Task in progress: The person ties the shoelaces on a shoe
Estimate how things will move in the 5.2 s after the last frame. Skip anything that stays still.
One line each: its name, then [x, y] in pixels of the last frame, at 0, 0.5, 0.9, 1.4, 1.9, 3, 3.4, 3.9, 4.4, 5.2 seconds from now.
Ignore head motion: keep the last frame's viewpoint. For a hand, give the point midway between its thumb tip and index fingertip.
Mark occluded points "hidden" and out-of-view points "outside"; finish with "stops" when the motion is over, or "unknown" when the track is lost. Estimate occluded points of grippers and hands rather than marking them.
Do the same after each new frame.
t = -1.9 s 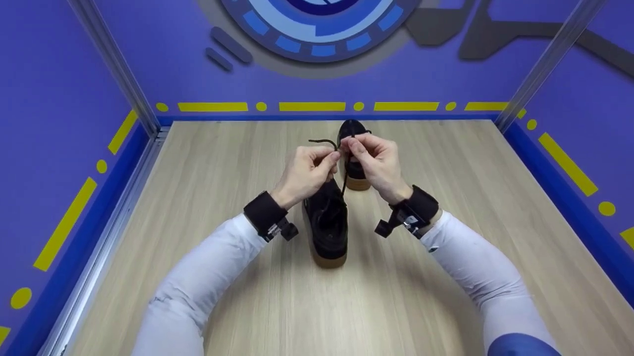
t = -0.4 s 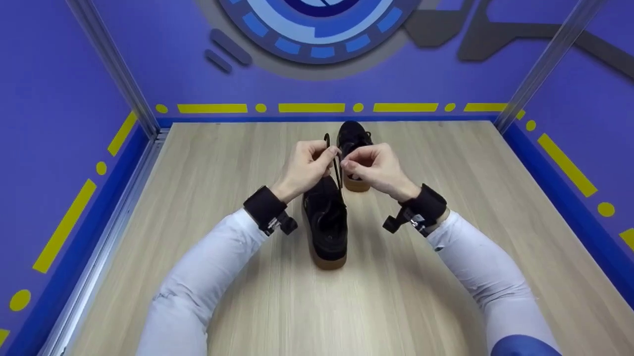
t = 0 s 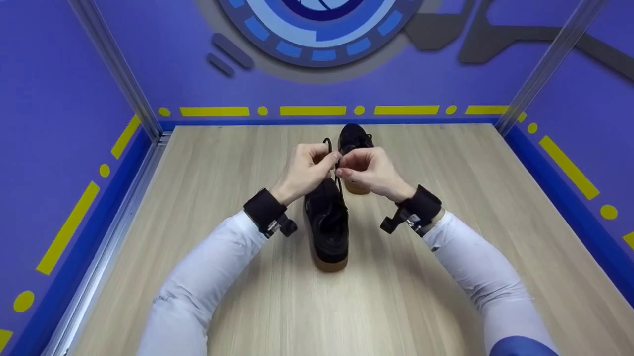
black shoelace: [337, 172] [334, 171] [340, 172] [343, 173] [342, 171] [334, 170] [334, 175] [334, 179] [333, 185] [330, 191]
left hand: [337, 166] [341, 167] [343, 164] [345, 168] [344, 162] [309, 150] [306, 151] [301, 152] [297, 154] [282, 157]
right hand: [342, 175] [334, 177] [342, 159] [350, 156] [351, 147] [362, 140] [367, 143] [373, 146] [382, 149] [380, 158]

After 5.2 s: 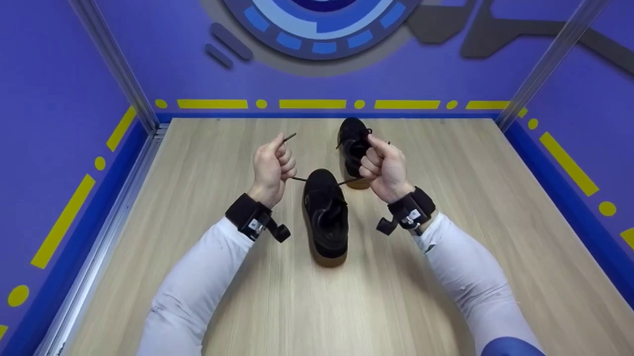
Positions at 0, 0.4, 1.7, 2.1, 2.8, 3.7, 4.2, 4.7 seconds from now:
black shoelace: [331, 186] [330, 188] [327, 196] [326, 199] [326, 200] [328, 201] stops
left hand: [282, 151] [278, 154] [267, 171] [266, 177] [269, 180] [310, 188] [324, 211] [317, 210]
right hand: [382, 153] [385, 154] [399, 164] [398, 168] [391, 172] [371, 180] [351, 200] [354, 206]

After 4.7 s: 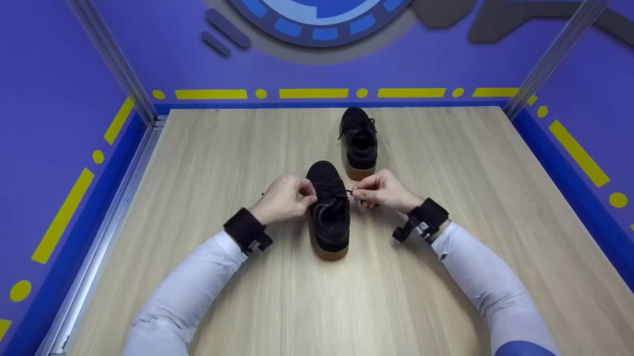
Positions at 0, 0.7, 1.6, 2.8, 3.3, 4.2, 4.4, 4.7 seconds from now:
black shoelace: [334, 195] [337, 195] [340, 192] [346, 190] [346, 183] [335, 175] stops
left hand: [318, 203] [329, 206] [339, 186] stops
right hand: [356, 199] [356, 202] [354, 206] [370, 201] [373, 176] [308, 163] [306, 167] [326, 172]

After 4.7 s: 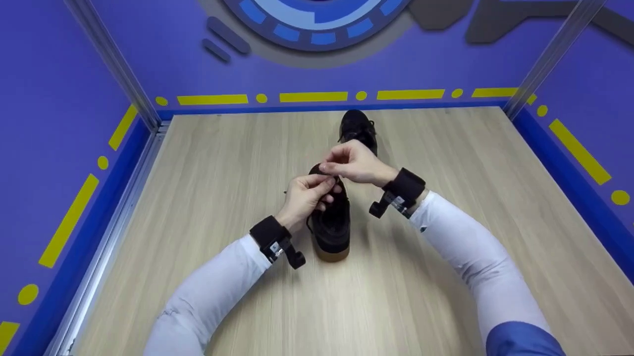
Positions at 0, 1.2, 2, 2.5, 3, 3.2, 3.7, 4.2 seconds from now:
right hand: [325, 174] [341, 182] [340, 184] [342, 184] [341, 183] [339, 182] [340, 179] [343, 197]

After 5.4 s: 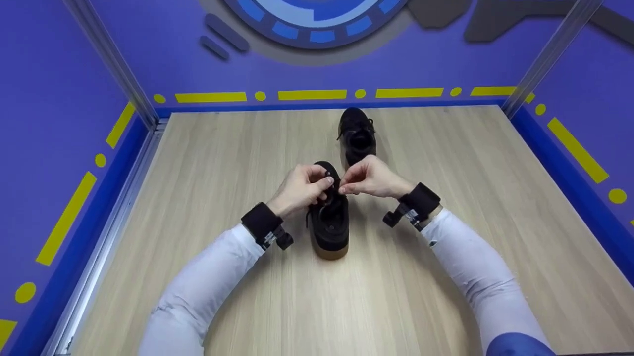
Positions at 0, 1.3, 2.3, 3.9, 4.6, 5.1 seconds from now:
left hand: [336, 186] [336, 182] [337, 187] [312, 199] [333, 187] [344, 190]
right hand: [344, 193] [340, 185] [343, 182] [357, 190] [351, 185] [352, 189]

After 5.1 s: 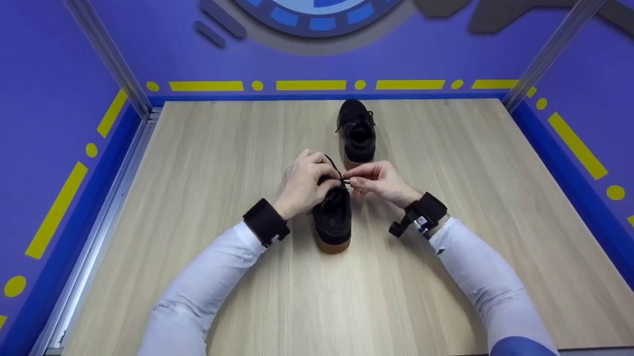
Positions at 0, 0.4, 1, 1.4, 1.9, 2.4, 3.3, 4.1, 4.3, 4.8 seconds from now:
black sneaker with gum sole: [332, 205] [332, 205] [332, 205] [332, 205] [332, 205] [332, 205] [325, 197] [311, 164] [308, 156] [306, 143]
black shoelace: [342, 181] [337, 181] [331, 183] [330, 184] [330, 183] [330, 185] [324, 180] [309, 150] [306, 141] [305, 127]
left hand: [343, 184] [335, 180] [326, 187] [324, 191] [319, 187] [312, 191] [315, 186] [307, 158] [306, 152] [304, 139]
right hand: [351, 183] [346, 185] [344, 188] [344, 186] [347, 186] [351, 187] [340, 179] [320, 147] [316, 142] [313, 129]

